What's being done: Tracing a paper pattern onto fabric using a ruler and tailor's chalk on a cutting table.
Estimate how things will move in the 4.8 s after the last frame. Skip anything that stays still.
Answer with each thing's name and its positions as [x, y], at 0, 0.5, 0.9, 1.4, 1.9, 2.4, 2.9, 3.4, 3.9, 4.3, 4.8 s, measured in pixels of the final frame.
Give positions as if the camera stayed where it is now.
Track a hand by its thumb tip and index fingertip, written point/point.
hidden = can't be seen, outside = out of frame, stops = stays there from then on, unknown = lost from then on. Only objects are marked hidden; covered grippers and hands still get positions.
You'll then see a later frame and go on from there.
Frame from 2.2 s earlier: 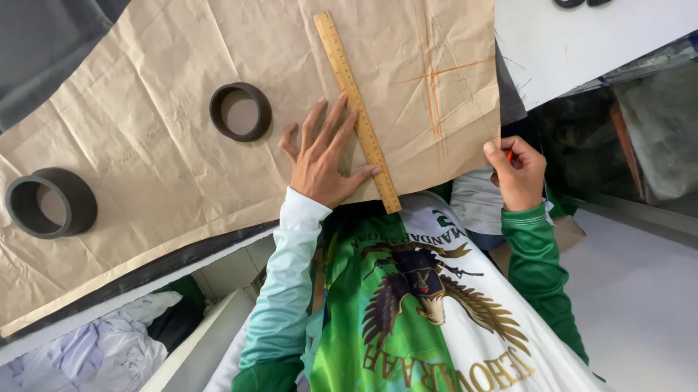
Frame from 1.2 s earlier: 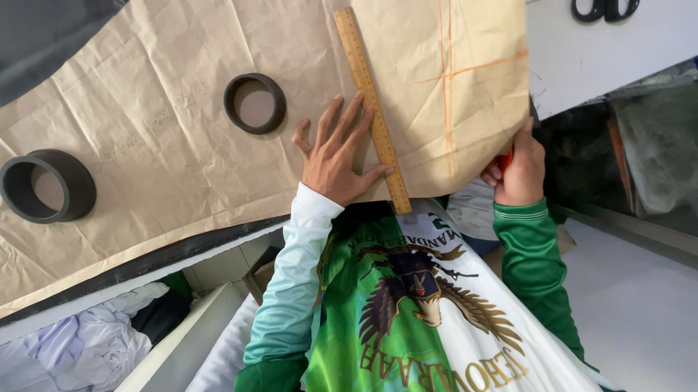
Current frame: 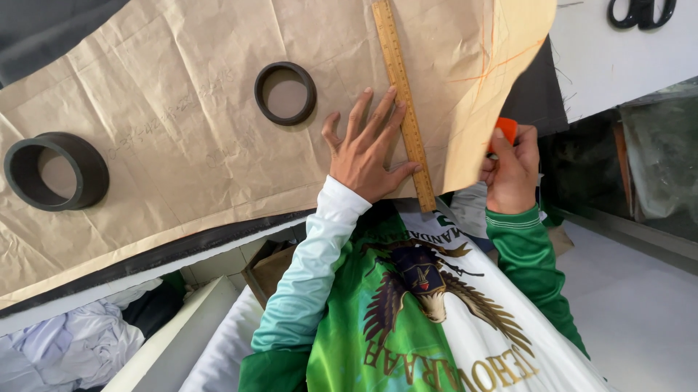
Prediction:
wooden ruler: [404, 106] [404, 106] [404, 106] [404, 106] [404, 106] [404, 106] [414, 114] [336, 5] outside outside outside
square orange tailor's chalk: [503, 135] hidden hidden hidden hidden hidden hidden hidden hidden outside outside
brown paper pattern: [245, 128] [250, 125] [250, 126] [250, 126] [251, 128] [249, 130] [234, 119] stops
left hand: [425, 168]/[402, 105] [424, 166]/[404, 101] [424, 166]/[403, 102] [422, 167]/[402, 103] [419, 165]/[401, 104] [419, 169]/[403, 106] [430, 169]/[411, 110] [346, 144]/[327, 114] outside outside outside
right hand: [503, 137]/[504, 134] [512, 136]/[512, 125] [512, 149]/[515, 146] [517, 155]/[524, 161] [522, 148]/[535, 168] [544, 164]/[560, 198] [445, 205]/[438, 210] outside/[452, 11] outside outside outside

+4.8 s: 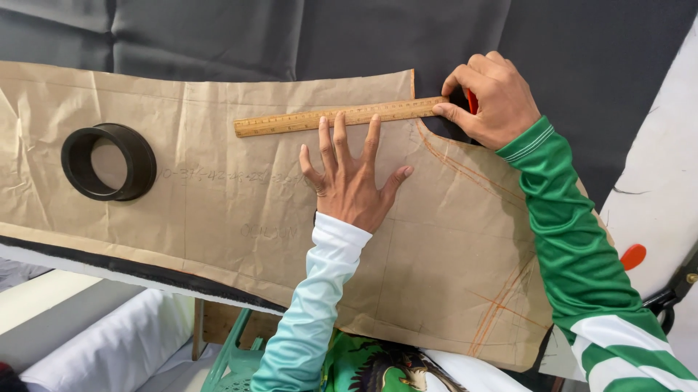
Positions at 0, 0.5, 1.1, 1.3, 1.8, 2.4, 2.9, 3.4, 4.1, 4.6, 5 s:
wooden ruler: [341, 117] [342, 115] [354, 90] [367, 60] [406, 66] [409, 69] [407, 69] [407, 71] [347, 87] [339, 98] [339, 108]
square orange tailor's chalk: [471, 100] [472, 101] [475, 139] [472, 143] [465, 153] [441, 93] [433, 83] [471, 45] [457, 75] [445, 55] [430, 36]
left hand: [410, 163]/[376, 117] [410, 161]/[375, 115] [401, 137]/[370, 95] [409, 127]/[386, 82] [411, 118]/[407, 73] [408, 120]/[411, 72] [407, 118]/[410, 70] [404, 122]/[406, 72] [382, 154]/[357, 105] [402, 145]/[355, 115] [414, 147]/[411, 100]
right hand: [434, 107]/[450, 95] [434, 109]/[449, 99] [432, 143]/[460, 140] [422, 162]/[444, 160] [471, 153]/[445, 122] [442, 74]/[462, 104] [433, 66]/[451, 92] [479, 24]/[488, 65] [463, 63]/[465, 84] [453, 44]/[455, 66] [433, 34]/[430, 30]

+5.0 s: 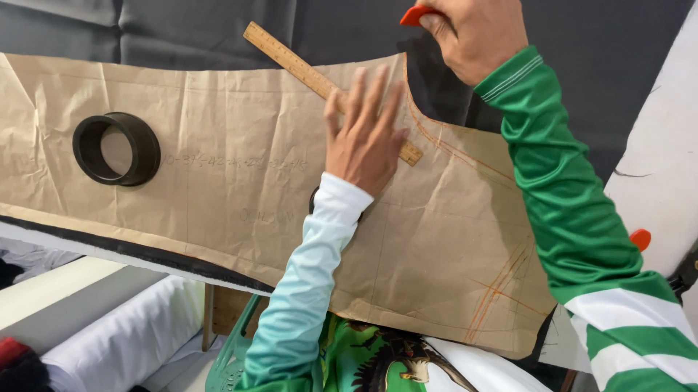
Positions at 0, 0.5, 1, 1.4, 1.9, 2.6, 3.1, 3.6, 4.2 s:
wooden ruler: [333, 93] [333, 93] [333, 93] [333, 93] [331, 91] [329, 101] stops
square orange tailor's chalk: [418, 16] [404, 44] [406, 45] [403, 48] [453, 32] [412, 29] [398, 26] [389, 27] [387, 30]
left hand: [405, 129]/[400, 81] [416, 116]/[415, 81] [420, 118]/[415, 80] [421, 118]/[416, 84] [369, 132]/[351, 92] [394, 126]/[369, 100] [422, 152]/[390, 103] stops
right hand: [420, 14]/[418, 10] [417, 35]/[407, 40] [415, 35]/[412, 39] [411, 43]/[408, 42] [460, 35]/[453, 25] [417, 20]/[421, 27] [405, 18]/[405, 13] [397, 12]/[406, 25] [393, 21]/[397, 24]

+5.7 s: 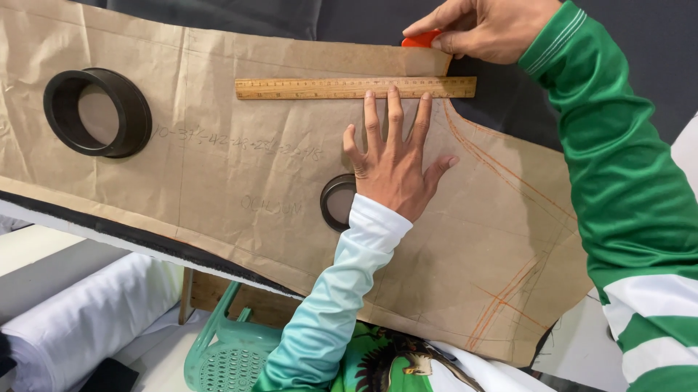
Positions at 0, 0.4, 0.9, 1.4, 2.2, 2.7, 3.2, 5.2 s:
wooden ruler: [356, 88] [355, 89] [354, 88] [321, 84] [319, 82] [321, 83] [301, 85] [269, 80]
square orange tailor's chalk: [422, 40] [430, 47] [456, 57] [413, 21] [371, 37] [382, 43] [399, 25] hidden
left hand: [456, 152]/[426, 96] [451, 148]/[425, 95] [450, 152]/[423, 96] [422, 151]/[391, 97] [419, 151]/[390, 95] [416, 150]/[389, 96] [403, 149]/[373, 95] [369, 148]/[343, 92]
right hand: [438, 42]/[407, 39] [446, 53]/[419, 43] [468, 46]/[433, 47] [422, 14]/[430, 13] [383, 42]/[359, 31] [401, 43]/[370, 42] [410, 13]/[386, 6] unknown

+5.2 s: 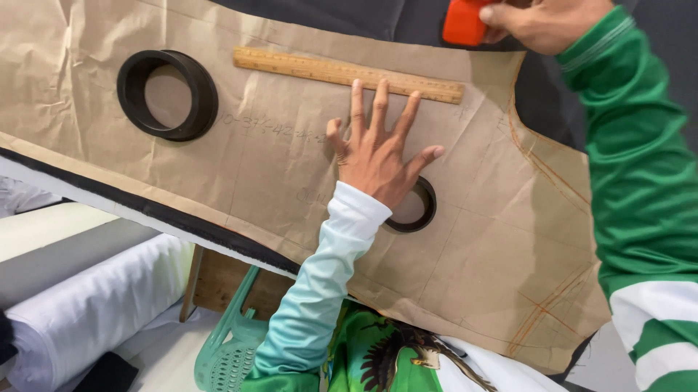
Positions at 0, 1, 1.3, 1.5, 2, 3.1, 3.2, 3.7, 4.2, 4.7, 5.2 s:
wooden ruler: [348, 75] [300, 58] [299, 55] [300, 58] [301, 57] [257, 48] [256, 49] [255, 46] [253, 43] [257, 47] [219, 39]
square orange tailor's chalk: hidden [346, 19] [332, 20] [331, 20] [360, 28] [292, 6] [288, 6] [274, 8] [268, 9] [345, 25] outside
left hand: [439, 148]/[417, 92] [388, 140]/[366, 78] [384, 136]/[364, 77] [386, 137]/[365, 78] [387, 139]/[366, 79] [343, 135]/[320, 72] [344, 135]/[320, 71] [340, 130]/[319, 68] [335, 127]/[318, 69] [347, 135]/[322, 70] [315, 129]/[281, 64]

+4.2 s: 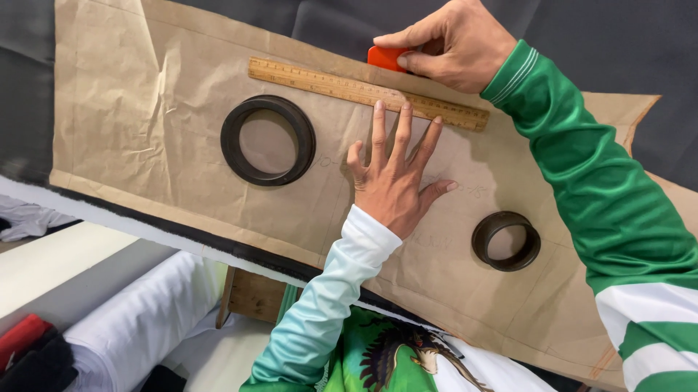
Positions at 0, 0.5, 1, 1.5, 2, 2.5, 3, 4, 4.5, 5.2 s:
wooden ruler: [369, 94] [368, 95] [329, 88] [313, 80] [313, 78] [312, 78] [311, 78] [241, 59] [241, 56] [235, 56]
square orange tailor's chalk: [388, 59] [466, 74] [414, 34] [353, 35] [327, 37] [310, 38] [432, 64] [281, 3] [250, 10] [256, 19]
left hand: [458, 181]/[437, 120] [461, 184]/[440, 120] [424, 176]/[397, 114] [406, 174]/[379, 106] [402, 177]/[378, 104] [401, 176]/[378, 105] [402, 176]/[377, 104] [309, 141]/[267, 62] [301, 125]/[263, 62] [295, 117]/[258, 63]
right hand: [404, 58]/[379, 44] [482, 79]/[452, 63] [428, 32]/[410, 9] [364, 29]/[344, 10] [339, 32]/[313, 17] [329, 36]/[301, 21] [444, 54]/[415, 42] outside [261, 6]/outside [272, 19]/[239, 4]

